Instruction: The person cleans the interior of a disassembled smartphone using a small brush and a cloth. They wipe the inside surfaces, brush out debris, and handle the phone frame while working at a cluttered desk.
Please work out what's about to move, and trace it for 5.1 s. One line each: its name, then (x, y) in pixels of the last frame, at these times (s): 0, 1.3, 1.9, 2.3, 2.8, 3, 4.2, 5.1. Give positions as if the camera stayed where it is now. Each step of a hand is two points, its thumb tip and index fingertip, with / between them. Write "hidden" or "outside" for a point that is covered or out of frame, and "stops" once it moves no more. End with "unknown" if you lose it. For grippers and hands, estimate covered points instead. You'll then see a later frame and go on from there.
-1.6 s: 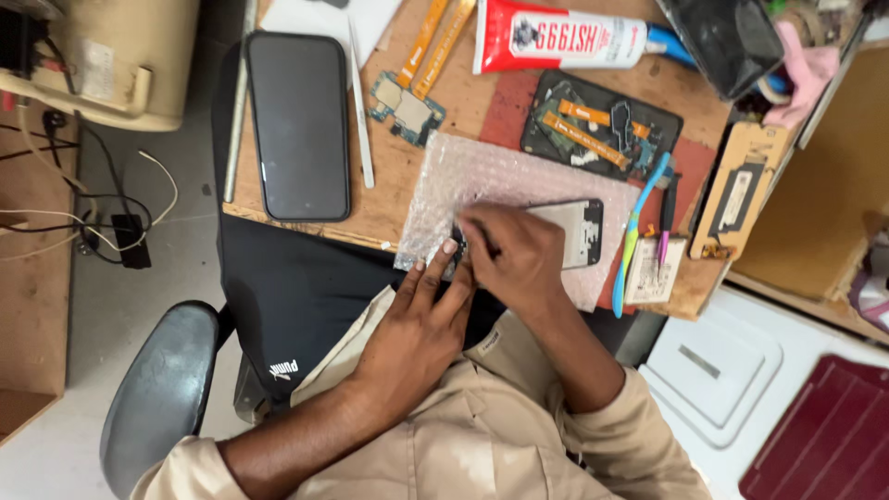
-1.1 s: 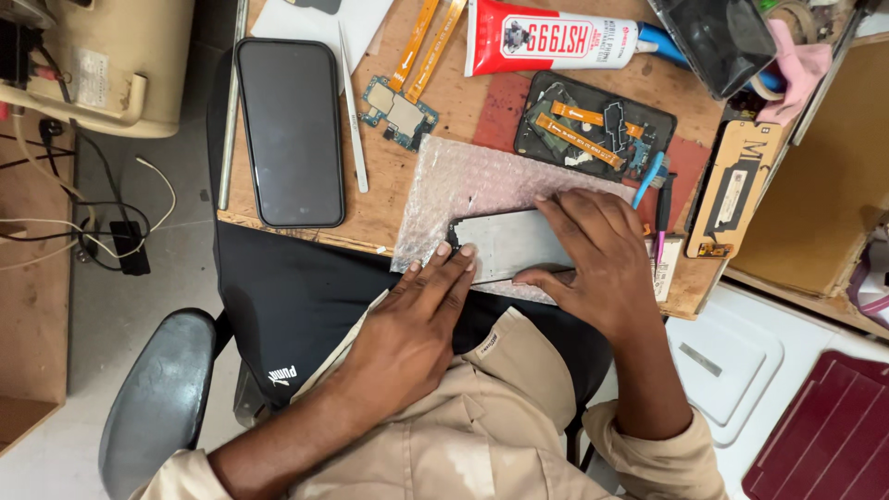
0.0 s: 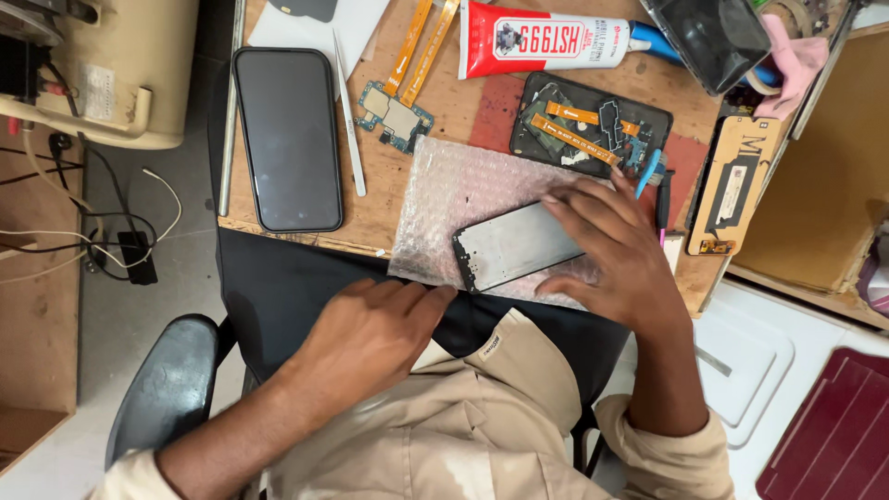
small thin metal blade: hidden (474, 240) (471, 238) (472, 238) (469, 236) (468, 237) (474, 237) (516, 224)
left hand: (416, 328)/(443, 288) (446, 330)/(465, 278) (447, 329)/(460, 280) (446, 329)/(463, 278) (445, 329)/(460, 282) (445, 330)/(459, 282) (443, 332)/(458, 284) (440, 333)/(467, 276)
right hand: (542, 284)/(556, 199) (485, 236)/(489, 229) (480, 238)/(485, 230) (478, 241)/(483, 233) (475, 235)/(478, 226) (470, 232)/(472, 223) (480, 237)/(486, 233) (519, 230)/(526, 220)

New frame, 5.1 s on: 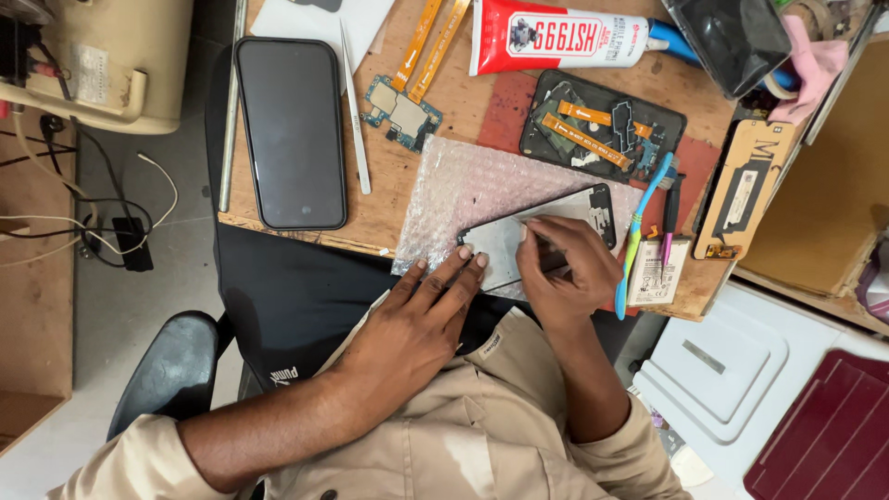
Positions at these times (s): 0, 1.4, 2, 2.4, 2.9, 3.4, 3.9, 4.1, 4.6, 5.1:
small thin metal blade: (522, 221) hidden hidden hidden hidden hidden hidden hidden (562, 204) (509, 221)
right hand: (525, 227)/(533, 218) (553, 216)/(563, 209) (613, 195)/(625, 188) (570, 211)/(576, 210) (616, 204)/(605, 204) (557, 219)/(548, 225) (506, 238)/(507, 243) (558, 222)/(555, 217) (559, 211)/(566, 209) (515, 225)/(524, 220)

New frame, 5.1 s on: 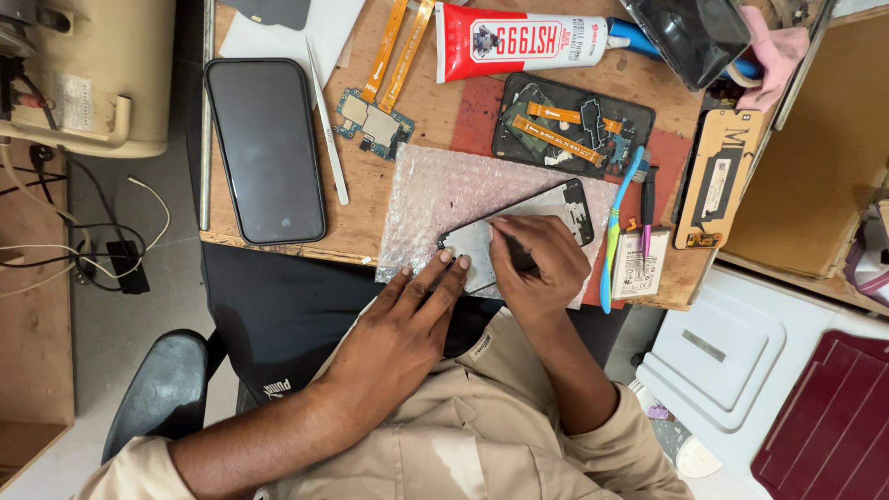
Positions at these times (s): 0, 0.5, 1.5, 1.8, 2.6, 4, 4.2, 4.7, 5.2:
small thin metal blade: (489, 221) (489, 222) (489, 223) (490, 222) (493, 221) (481, 224) (479, 226) (477, 229) (474, 233)
right hand: (496, 224)/(503, 220) (492, 226)/(501, 224) (494, 227)/(501, 221) (495, 224)/(503, 220) (499, 225)/(505, 220) (488, 227)/(494, 222) (479, 230)/(486, 226) stops

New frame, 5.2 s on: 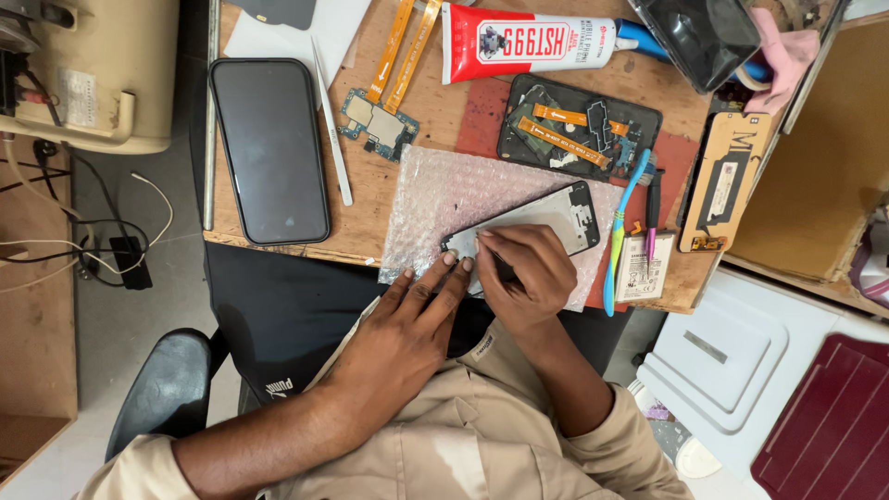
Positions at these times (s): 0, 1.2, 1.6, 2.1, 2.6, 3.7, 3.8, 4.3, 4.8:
small thin metal blade: (478, 235) (510, 223) (497, 231) (497, 228) (492, 230) (494, 229) (497, 228) (491, 230) hidden
left hand: (432, 338)/(443, 292) (463, 291)/(466, 240) (480, 269)/(478, 225) stops
right hand: (480, 236)/(487, 232) (523, 224)/(533, 219) (505, 233)/(519, 232) stops

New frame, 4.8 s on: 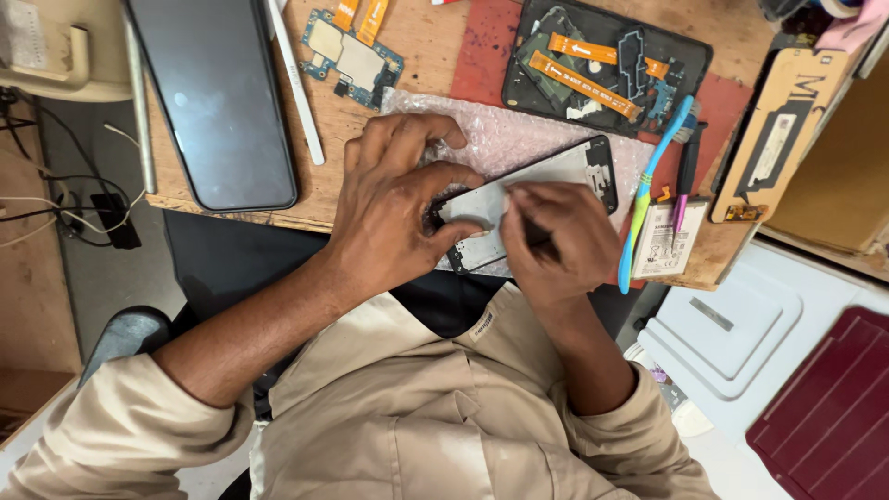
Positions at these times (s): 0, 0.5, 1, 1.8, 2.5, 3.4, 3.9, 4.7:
blue and green toothbrush: (643, 193) (643, 193) (643, 193) (643, 193) (643, 193) (643, 193) (643, 193) (570, 222)
right hand: (506, 194)/(520, 196) (520, 192)/(532, 198) (521, 189)/(532, 203) (580, 166)/(594, 182) (558, 175)/(569, 189) (486, 233)/(495, 224) (726, 174)/(733, 159) (617, 239)/(599, 237)

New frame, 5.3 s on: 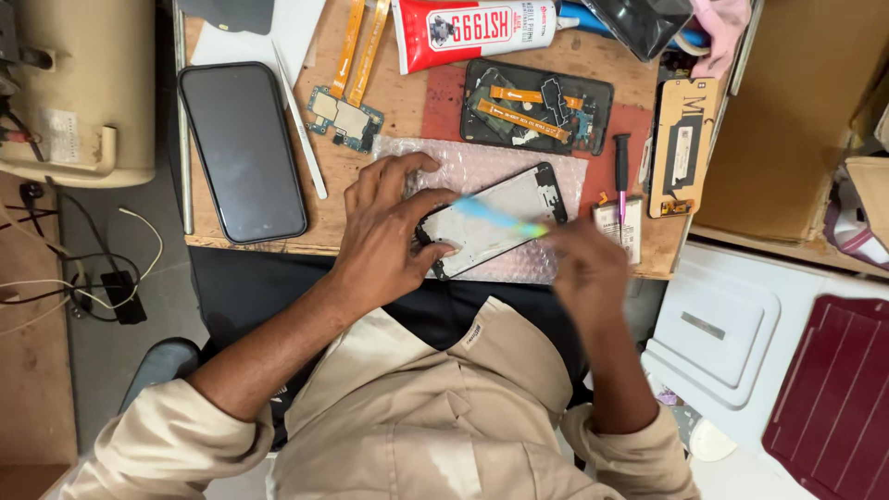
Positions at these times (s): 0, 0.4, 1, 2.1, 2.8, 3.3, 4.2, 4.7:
phone frame with silver interior: (493, 221) (489, 225) (492, 222) (492, 225) (501, 219) (521, 179) (506, 363) (502, 404)
blue and green toothbrush: (531, 229) (591, 210) (545, 242) (566, 228) (678, 268) (654, 260) (659, 349) (640, 362)
left hand: (447, 255)/(454, 201) (444, 257)/(453, 203) (446, 253)/(454, 204) (448, 255)/(455, 205) (451, 249)/(459, 200) (476, 248)/(460, 184) (520, 450)/(550, 369) (510, 496)/(561, 375)
right hand: (571, 244)/(555, 239) (609, 241)/(598, 242) (586, 251)/(574, 252) (599, 257)/(592, 240) (678, 296)/(674, 285) (616, 286)/(635, 245) (575, 381)/(597, 341) (571, 398)/(586, 357)

